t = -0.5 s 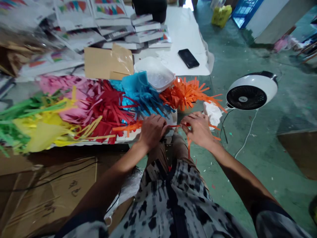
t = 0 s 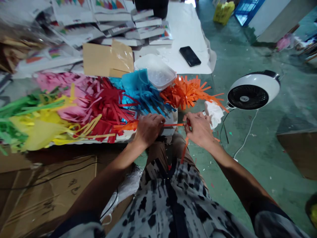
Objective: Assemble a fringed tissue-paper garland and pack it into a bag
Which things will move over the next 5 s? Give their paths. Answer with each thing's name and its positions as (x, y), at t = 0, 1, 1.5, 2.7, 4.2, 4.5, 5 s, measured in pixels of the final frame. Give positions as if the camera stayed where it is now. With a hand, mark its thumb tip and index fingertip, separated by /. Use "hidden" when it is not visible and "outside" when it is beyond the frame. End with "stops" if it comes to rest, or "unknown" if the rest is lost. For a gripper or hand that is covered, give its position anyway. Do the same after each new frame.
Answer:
orange tissue-paper tassel: (136, 125) (146, 151) (174, 194) (166, 162) (156, 162) (165, 161) (165, 169)
left hand: (163, 123)/(164, 122) (186, 149)/(187, 149) (204, 167)/(197, 160) (179, 134)/(177, 133) (171, 134)/(167, 134) (178, 142)/(172, 140) (182, 142)/(180, 138)
right hand: (187, 125)/(184, 122) (192, 148)/(185, 145) (205, 155)/(199, 155) (179, 124)/(176, 127) (170, 125)/(169, 123) (174, 134)/(172, 132) (178, 136)/(181, 138)

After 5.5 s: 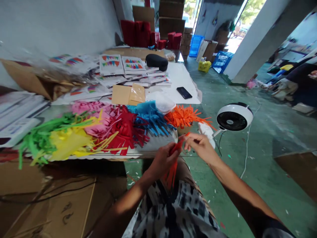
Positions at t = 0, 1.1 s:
orange tissue-paper tassel: (173, 162) (178, 110)
left hand: (180, 149)/(180, 153) (145, 109)/(145, 106)
right hand: (184, 136)/(183, 142) (173, 122)/(169, 120)

